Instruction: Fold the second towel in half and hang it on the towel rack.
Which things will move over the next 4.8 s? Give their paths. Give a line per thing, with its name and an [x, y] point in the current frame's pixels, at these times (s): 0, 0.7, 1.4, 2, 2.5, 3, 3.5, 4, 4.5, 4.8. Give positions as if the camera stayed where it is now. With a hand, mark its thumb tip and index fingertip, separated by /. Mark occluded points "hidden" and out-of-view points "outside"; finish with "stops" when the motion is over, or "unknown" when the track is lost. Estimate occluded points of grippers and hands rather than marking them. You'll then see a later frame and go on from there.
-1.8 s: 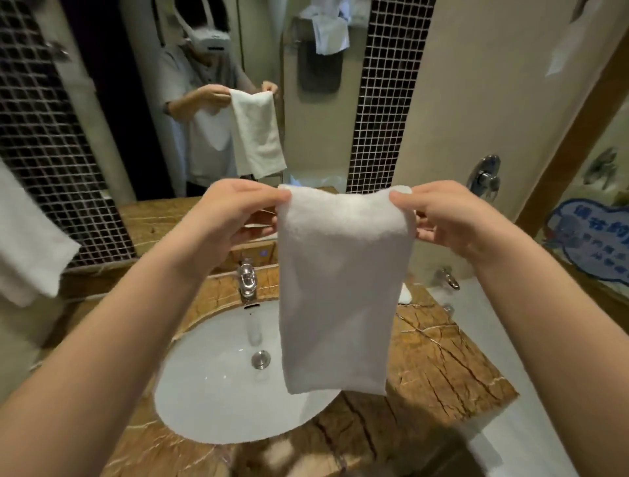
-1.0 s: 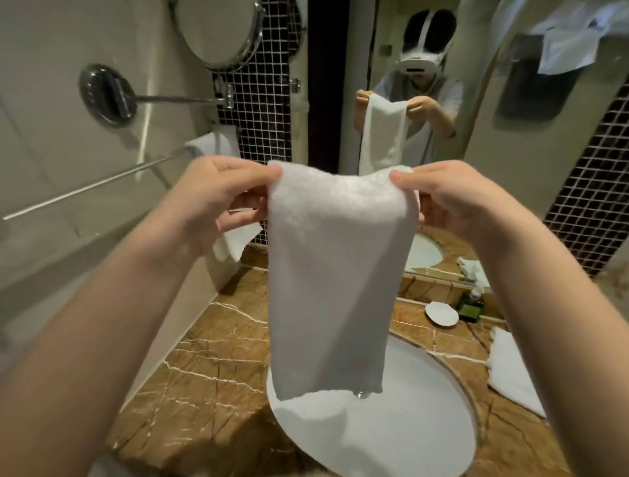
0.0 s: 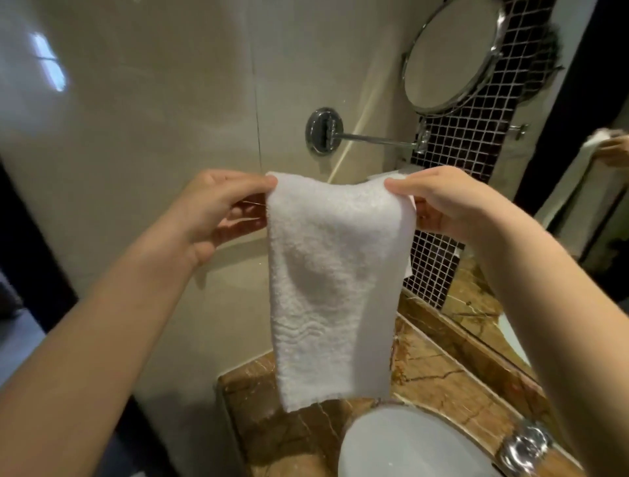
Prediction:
white hand towel: [336, 290] [279, 270] hidden hidden [281, 132] [277, 202] [276, 241] [276, 257] stops
left hand: [279, 181]/[277, 187] [200, 135]/[198, 138] unknown
right hand: [380, 184]/[378, 193] [320, 150]/[322, 156] unknown

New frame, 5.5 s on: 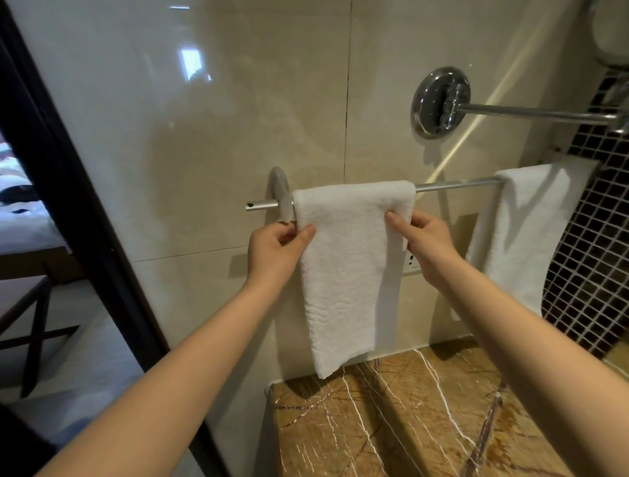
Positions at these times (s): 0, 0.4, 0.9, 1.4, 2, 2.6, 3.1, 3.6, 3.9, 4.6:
left hand: [311, 227]/[309, 234] [318, 236]/[316, 242] [317, 259]/[317, 259] [316, 271]/[319, 274] [319, 283]/[310, 273] [320, 309]/[318, 309] [326, 331]/[324, 330] [326, 337]/[310, 322] [339, 352]/[329, 334] [338, 386]/[330, 370]
right hand: [387, 214]/[383, 215] [391, 228]/[390, 230] [394, 245]/[393, 243] [390, 266]/[390, 259] [392, 283]/[396, 275] [391, 301]/[392, 296] [380, 325]/[383, 313] [386, 332]/[391, 323] [387, 340]/[399, 323] [387, 367]/[385, 356]

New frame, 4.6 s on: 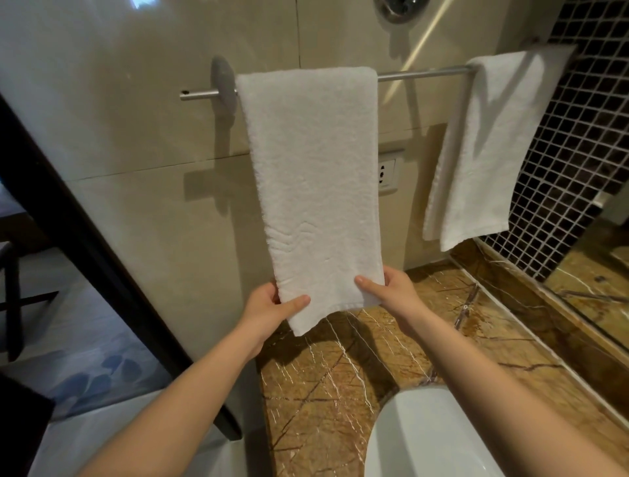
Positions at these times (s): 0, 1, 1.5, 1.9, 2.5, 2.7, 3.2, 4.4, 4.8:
white hand towel: [316, 197] [315, 196] [316, 195] [318, 195] [317, 197] [314, 194] [313, 191] [310, 187] [310, 185]
left hand: [307, 298]/[299, 285] [300, 301]/[287, 280] [301, 304]/[297, 292] [302, 306]/[299, 296] [305, 307]/[297, 300] [307, 311]/[298, 305] [295, 305]/[287, 302] [291, 305]/[283, 287] [292, 309]/[287, 289]
right hand: [355, 278]/[355, 270] [365, 274]/[378, 260] [362, 280]/[361, 268] [362, 284]/[361, 277] [363, 285]/[364, 282] [359, 286]/[364, 279] [359, 287]/[371, 292] [364, 296]/[367, 293] [354, 287]/[362, 266]

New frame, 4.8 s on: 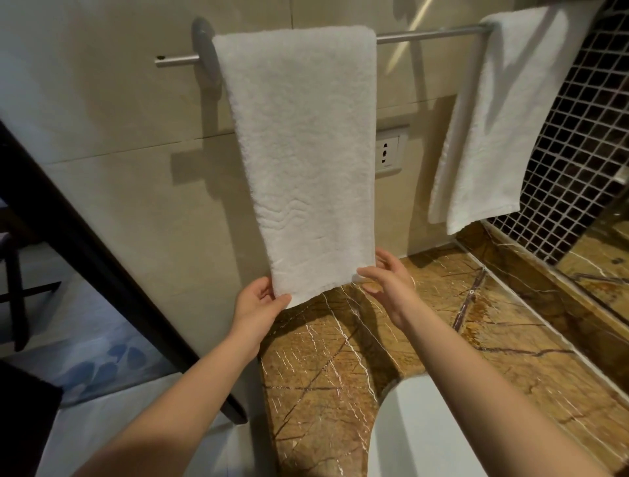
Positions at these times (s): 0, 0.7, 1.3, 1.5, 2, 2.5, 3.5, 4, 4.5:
white hand towel: [308, 165] [305, 167] [305, 168] [305, 171] [291, 156] [295, 147] [327, 125] [348, 120] [372, 111]
left hand: [290, 298]/[285, 277] [290, 298]/[286, 281] [288, 295]/[284, 282] [268, 229]/[263, 207] [219, 50]/[220, 36] [221, 59]/[226, 49] [265, 51]/[271, 43] [284, 49]/[289, 44] [307, 44]/[313, 43]
right hand: [356, 274]/[364, 252] [344, 271]/[345, 269] [286, 289]/[285, 289] [288, 289]/[290, 291] [297, 287]/[296, 293] [293, 287]/[290, 289] [314, 274]/[310, 278] [325, 271]/[321, 276] [335, 268]/[331, 272]

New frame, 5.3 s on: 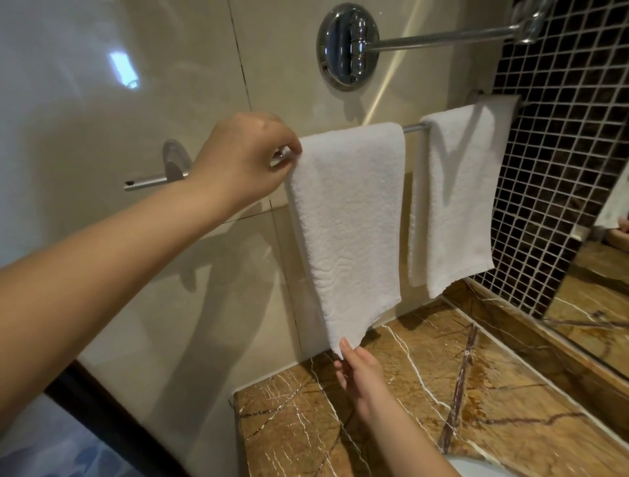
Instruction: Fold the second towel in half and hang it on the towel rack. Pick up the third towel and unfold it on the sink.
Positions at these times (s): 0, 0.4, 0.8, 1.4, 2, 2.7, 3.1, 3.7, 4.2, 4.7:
white hand towel: [352, 231] [367, 226] [381, 220] [395, 215] [349, 214] [349, 214] [349, 214] [349, 214] hidden hidden
left hand: [291, 153]/[300, 148] [305, 150]/[317, 147] [316, 147]/[328, 143] [329, 141]/[342, 135] [343, 176]/[343, 142] [337, 105]/[332, 65] [468, 87]/[451, 47] unknown
right hand: [338, 341]/[335, 345] [349, 336]/[346, 340] [360, 332]/[356, 337] [368, 327]/[365, 334] [408, 258]/[426, 245] [415, 97]/[445, 84] [563, 78]/[604, 51] unknown

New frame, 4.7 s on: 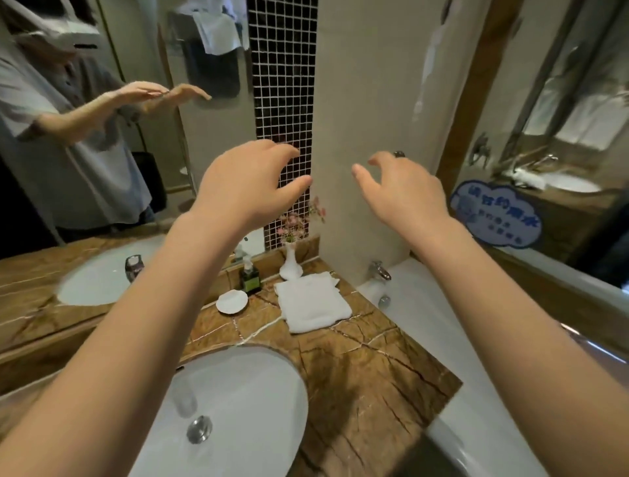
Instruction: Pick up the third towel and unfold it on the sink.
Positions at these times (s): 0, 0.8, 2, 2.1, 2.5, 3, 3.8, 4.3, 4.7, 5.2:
white hand towel: [312, 302] [312, 302] [309, 297] [308, 297] [309, 300] [314, 308] outside outside outside outside
left hand: [314, 169]/[299, 140] [307, 273]/[298, 261] [308, 311]/[300, 309] [307, 309]/[300, 308] [310, 292]/[306, 294] [305, 304]/[297, 289] [248, 459]/[241, 437] outside/[250, 467] outside outside
right hand: [356, 160]/[371, 158] [325, 260]/[337, 259] [315, 307]/[314, 291] [316, 315]/[309, 294] [315, 304]/[311, 295] [317, 293]/[314, 287] [288, 431]/[290, 431] [303, 456]/[306, 444] outside/[283, 450] [327, 421]/[327, 424]

